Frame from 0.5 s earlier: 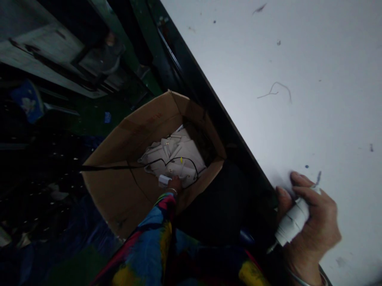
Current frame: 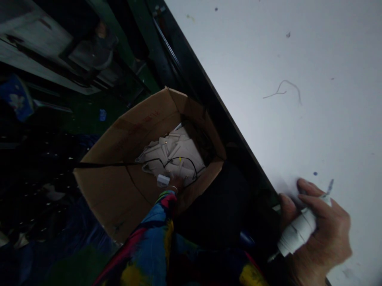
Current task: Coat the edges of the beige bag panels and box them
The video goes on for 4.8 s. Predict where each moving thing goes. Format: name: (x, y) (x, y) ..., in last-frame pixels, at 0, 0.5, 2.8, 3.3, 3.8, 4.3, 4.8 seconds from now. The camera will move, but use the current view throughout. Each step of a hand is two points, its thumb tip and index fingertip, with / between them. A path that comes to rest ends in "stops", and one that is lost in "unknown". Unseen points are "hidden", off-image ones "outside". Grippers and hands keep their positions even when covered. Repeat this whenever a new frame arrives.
white wrapped applicator tool: (298, 230) (294, 227) hidden hidden hidden outside outside
beige bag panel: hidden (173, 178) hidden outside hidden outside outside
right hand: (278, 194)/(290, 199) (279, 195)/(293, 191) unknown

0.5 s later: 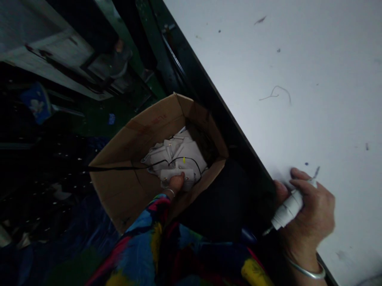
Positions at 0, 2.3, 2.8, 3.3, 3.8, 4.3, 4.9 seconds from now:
white wrapped applicator tool: (288, 209) hidden hidden hidden outside outside outside
beige bag panel: (178, 176) hidden outside hidden outside outside outside

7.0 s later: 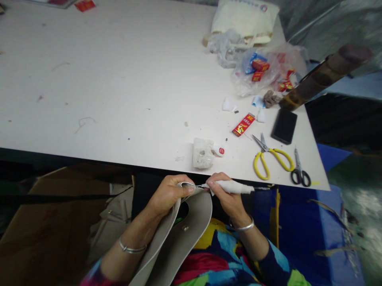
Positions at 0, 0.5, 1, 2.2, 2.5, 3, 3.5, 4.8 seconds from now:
white wrapped applicator tool: (233, 188) (249, 186) (233, 180) (221, 165) (227, 211) (232, 220) (212, 212) (236, 229)
beige bag panel: (177, 237) (174, 237) (173, 238) (175, 244) (170, 244) (166, 250) (165, 253) outside
left hand: (196, 190)/(193, 190) (193, 185)/(190, 184) (193, 185)/(189, 184) (198, 188)/(193, 187) (194, 187)/(190, 186) (191, 188)/(185, 187) (189, 191)/(187, 189) (149, 189)/(145, 187)
right hand: (208, 183)/(207, 187) (224, 171)/(222, 171) (212, 166)/(211, 168) (201, 170)/(206, 178) (199, 198)/(202, 200) (206, 206)/(200, 189) (189, 198)/(192, 192) (206, 200)/(212, 197)

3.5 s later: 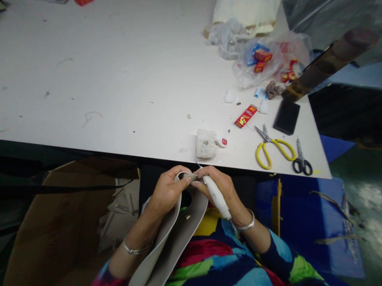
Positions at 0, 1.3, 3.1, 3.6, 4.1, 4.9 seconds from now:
white wrapped applicator tool: (216, 196) (239, 209) (220, 219) (214, 215) (213, 214) (208, 241)
beige bag panel: (173, 232) (144, 260) (146, 214) (151, 221) (142, 221) (128, 265)
left hand: (193, 178)/(192, 177) (157, 173)/(153, 172) (105, 223)/(97, 222) unknown
right hand: (194, 184)/(196, 179) (210, 183)/(216, 181) (196, 205)/(205, 194) (199, 200)/(204, 195) (204, 196)/(205, 193) (188, 210)/(189, 209)

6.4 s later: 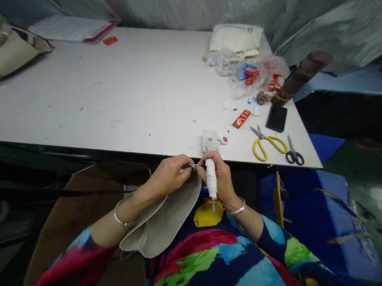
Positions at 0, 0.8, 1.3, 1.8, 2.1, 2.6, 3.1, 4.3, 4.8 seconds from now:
white wrapped applicator tool: (211, 178) (212, 188) (212, 183) (249, 168) (244, 158) (237, 152) (244, 153) (237, 162) (241, 152)
beige bag panel: (164, 216) (162, 219) (163, 219) (178, 212) (186, 209) (190, 199) (189, 206) (191, 200) (190, 197)
right hand: (198, 168)/(201, 164) (192, 172)/(196, 171) (193, 169)/(195, 170) (231, 154)/(222, 154) (225, 149)/(228, 150) (220, 145)/(220, 147) (220, 148)/(220, 154) (217, 157)/(216, 162) (220, 144)/(221, 148)

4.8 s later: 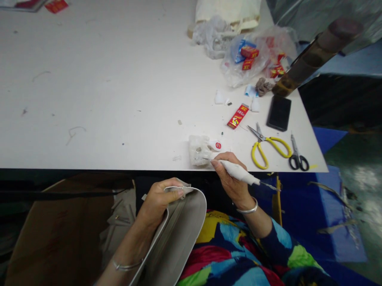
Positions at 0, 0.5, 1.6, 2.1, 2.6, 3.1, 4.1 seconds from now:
white wrapped applicator tool: (239, 172) (239, 173) (205, 169) (237, 219) (217, 230) (219, 234) outside
beige bag panel: (176, 237) (172, 245) (171, 249) (171, 260) (172, 269) (169, 281) outside
left hand: (186, 192)/(183, 192) (187, 194)/(184, 193) (190, 202)/(187, 199) (189, 206)/(187, 206) (192, 207)/(190, 209) (192, 212)/(189, 210) (172, 252)/(185, 225)
right hand: (212, 162)/(213, 166) (211, 162)/(213, 165) (188, 181)/(193, 189) (207, 215)/(198, 203) (192, 217)/(194, 211) (194, 215)/(196, 216) (224, 258)/(238, 271)

